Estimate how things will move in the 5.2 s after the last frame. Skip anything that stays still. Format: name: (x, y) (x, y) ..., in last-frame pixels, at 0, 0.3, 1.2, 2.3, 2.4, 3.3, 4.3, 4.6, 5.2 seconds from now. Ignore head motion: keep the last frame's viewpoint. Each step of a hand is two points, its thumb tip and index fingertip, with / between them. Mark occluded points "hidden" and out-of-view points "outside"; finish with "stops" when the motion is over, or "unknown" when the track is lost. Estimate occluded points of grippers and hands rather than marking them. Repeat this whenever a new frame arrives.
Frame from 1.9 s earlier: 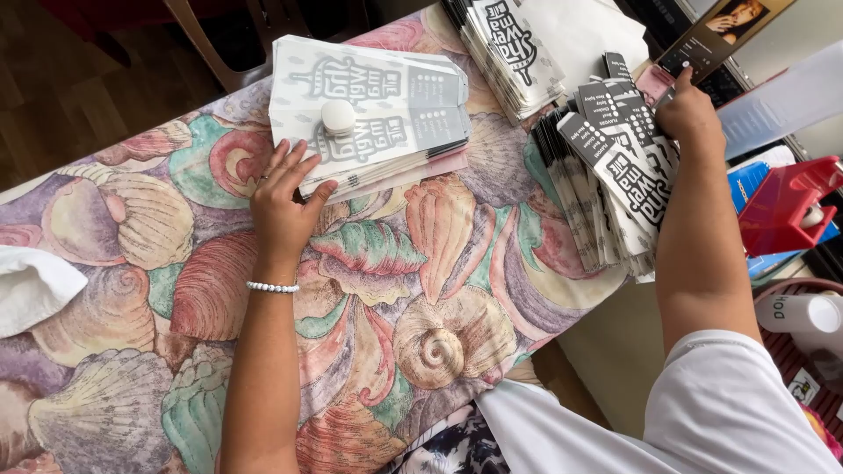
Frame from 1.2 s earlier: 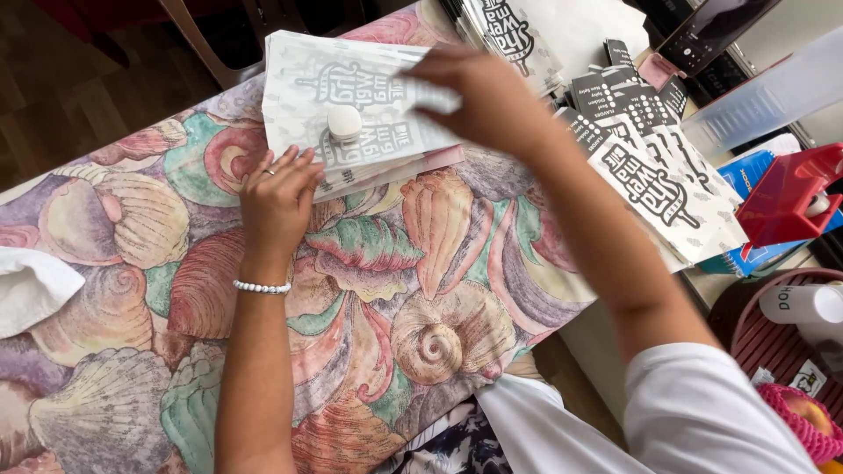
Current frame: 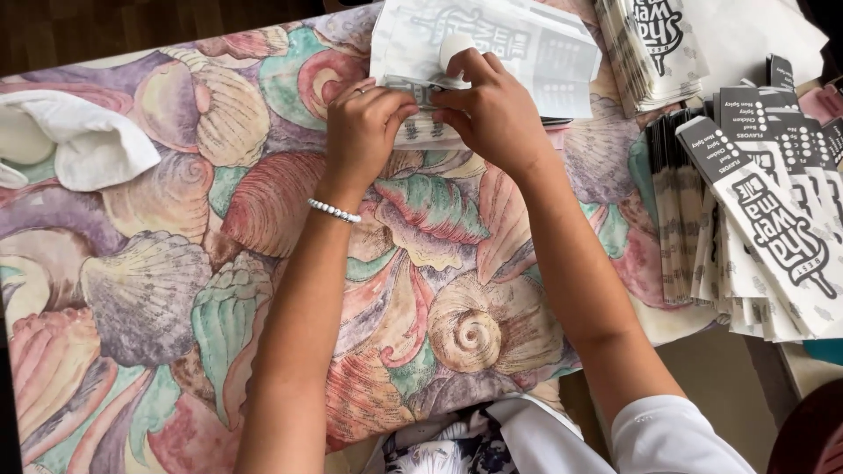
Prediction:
printed shawarma paper wrapper: (481, 68) (486, 59) (481, 64) outside outside (412, 196) (391, 206) stops
small white bottle: (456, 50) (456, 50) hidden (442, 79) (460, 73) stops
left hand: (419, 106)/(415, 103) (416, 91)/(381, 78) (411, 100)/(397, 81) outside/(382, 9) outside/(362, 5) (352, 241)/(343, 233) (345, 263)/(330, 213) (335, 245)/(330, 220) (330, 237)/(325, 210)
right hand: (435, 112)/(433, 99) (437, 107)/(443, 96) (445, 86)/(460, 81) (418, 97)/(432, 86) (423, 71)/(435, 72) (481, 196)/(482, 181) (480, 181)/(488, 173) (474, 202)/(486, 161) (477, 191)/(484, 171)

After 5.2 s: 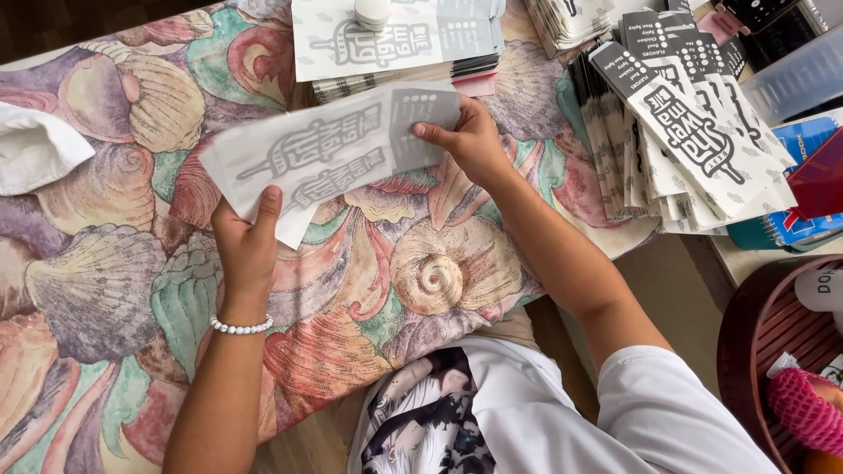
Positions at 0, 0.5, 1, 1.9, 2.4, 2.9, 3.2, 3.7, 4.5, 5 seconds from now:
printed shawarma paper wrapper: (329, 151) (333, 153) (328, 162) (320, 155) (316, 153) (349, 232) (378, 277) (377, 270) stops
left hand: (276, 188)/(270, 167) (283, 190)/(288, 185) (268, 185)/(267, 170) (271, 177)/(265, 167) (274, 183)/(271, 167) (318, 258)/(309, 308) (296, 225)/(278, 195) (305, 210)/(307, 206) (297, 215)/(304, 223) (302, 211)/(305, 225)
right hand: (415, 132)/(420, 113) (415, 135)/(419, 83) (415, 142)/(416, 87) (395, 148)/(405, 129) (345, 122)/(348, 75) (348, 147)/(348, 159) (360, 213)/(357, 209) (356, 207)/(356, 204) (367, 211)/(350, 213) (357, 212)/(332, 212)

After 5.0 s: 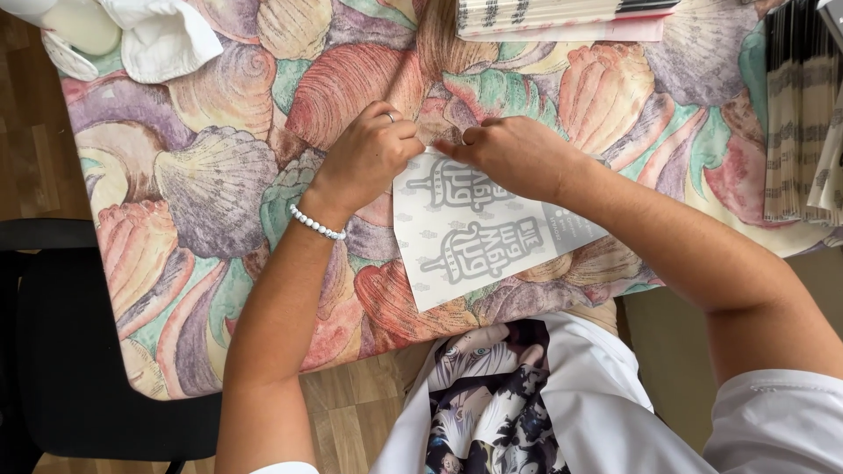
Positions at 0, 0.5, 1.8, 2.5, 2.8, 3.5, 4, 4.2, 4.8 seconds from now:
printed shawarma paper wrapper: (477, 221) (477, 221) (484, 223) (499, 217) (498, 218) (496, 217) (494, 223) (497, 220) (502, 220)
left hand: (415, 143)/(414, 159) (399, 159)/(400, 149) (409, 165)/(417, 141) (451, 191)/(456, 147) (447, 189)/(468, 141) (456, 189)/(479, 148) (458, 194)/(465, 144) (456, 192)/(465, 147) (460, 178)/(464, 157)
right hand: (477, 154)/(449, 149) (478, 152)/(440, 148) (484, 169)/(447, 150) (583, 160)/(544, 146) (588, 160)/(528, 145) (609, 177)/(580, 168) (487, 168)/(484, 157) (591, 178)/(579, 165) (614, 167)/(597, 158)

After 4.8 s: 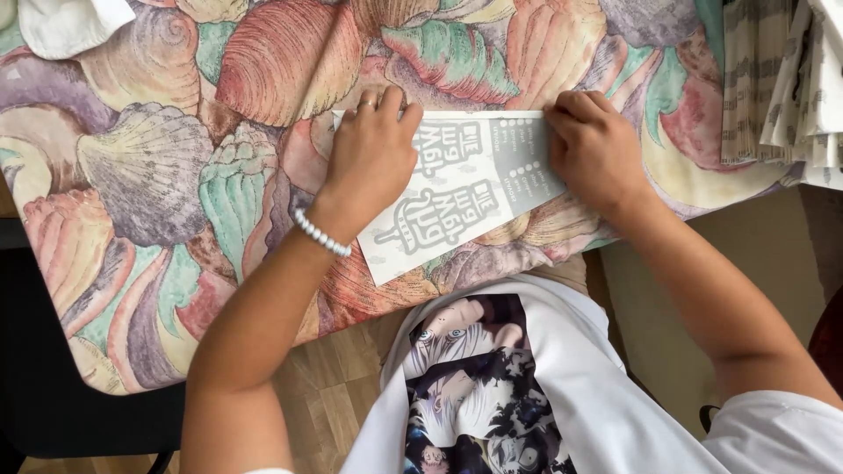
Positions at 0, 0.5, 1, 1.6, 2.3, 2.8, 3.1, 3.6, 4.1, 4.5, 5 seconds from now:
printed shawarma paper wrapper: (450, 184) (448, 184) (504, 121) (505, 129) (461, 118) (482, 138) (480, 140) (475, 142) (478, 140) stops
left hand: (403, 143)/(405, 120) (464, 163)/(443, 101) (490, 125)/(460, 111) (282, 185)/(276, 69) (356, 143)/(366, 135) (390, 211)/(400, 202) (391, 208)/(397, 202) (394, 213)/(403, 206) (383, 208)/(397, 206) stops
right hand: (560, 121)/(543, 113) (561, 103)/(571, 71) (579, 137)/(618, 53) (544, 63)/(556, 32) (453, 212)/(448, 212) (457, 207)/(452, 197) (436, 193)/(437, 192) (461, 181)/(446, 183) (498, 170)/(498, 170) (515, 165)/(512, 167) (529, 163)/(529, 162)

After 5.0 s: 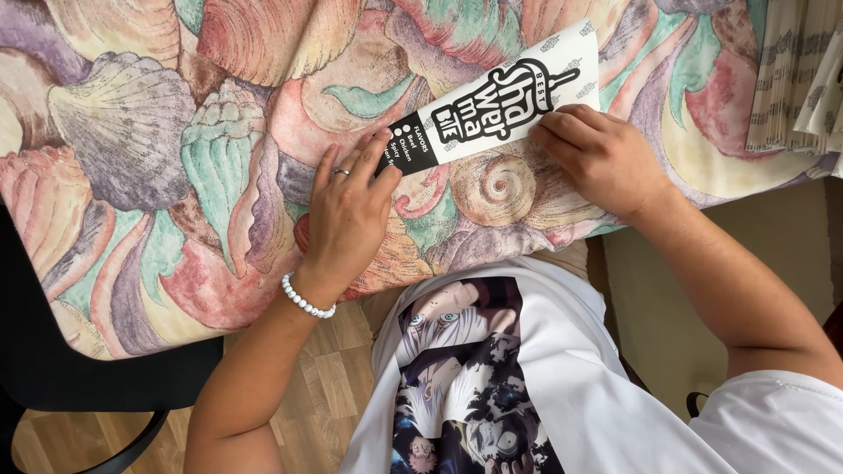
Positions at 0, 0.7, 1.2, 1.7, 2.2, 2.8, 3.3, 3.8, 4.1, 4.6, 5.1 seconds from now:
printed shawarma paper wrapper: (490, 108) (481, 111) (475, 105) (424, 95) (471, 111) (492, 119) (481, 97) (531, 95) (592, 133) (584, 147) (783, 78)
left hand: (385, 184)/(393, 183) (391, 182)/(395, 170) (390, 173)/(397, 165) (391, 173)/(399, 170) (401, 181)/(455, 144) (387, 179)/(413, 155) (384, 181)/(407, 157) (420, 122)/(405, 94) (439, 118)/(437, 103) (386, 125)/(395, 119) (519, 77)/(494, 83)
right hand: (542, 139)/(542, 138) (521, 145)/(517, 144) (516, 132)/(511, 131) (458, 85)/(460, 107) (487, 163)/(488, 139) (589, 136)/(584, 136) (435, 122)/(414, 111) (551, 41)/(523, 46) (450, 132)/(435, 90) (561, 112)/(596, 32) (632, 98)/(646, 109)

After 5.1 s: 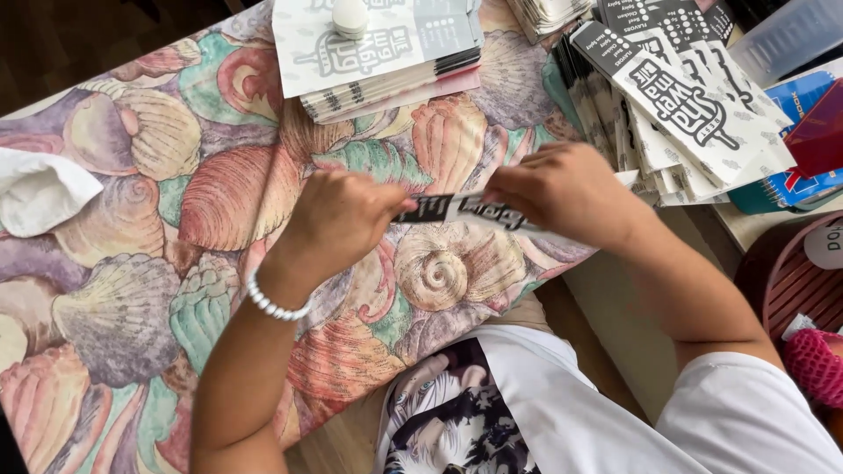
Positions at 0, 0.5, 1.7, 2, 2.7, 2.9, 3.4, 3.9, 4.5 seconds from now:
printed shawarma paper wrapper: (490, 211) (677, 80) (642, 66) stops
printed shawarma paper wrapper: (375, 37) (375, 37) (367, 25) (369, 27) (367, 27) (367, 23) (367, 24) outside outside
left hand: (413, 206)/(401, 211) (326, 106)/(299, 62) (293, 76)/(277, 66) (297, 77)/(273, 54) (298, 80)/(270, 53) (303, 80)/(289, 81) (299, 79)/(275, 55) (308, 66)/(294, 27) outside/(284, 10)
right hand: (490, 200)/(504, 203) (704, 51)/(734, 47) (368, 40)/(353, 52) (316, 85)/(312, 70) (326, 46)/(332, 55) (327, 44)/(331, 53) (321, 79)/(325, 71) (319, 32)/(320, 40) (339, 38)/(344, 13)

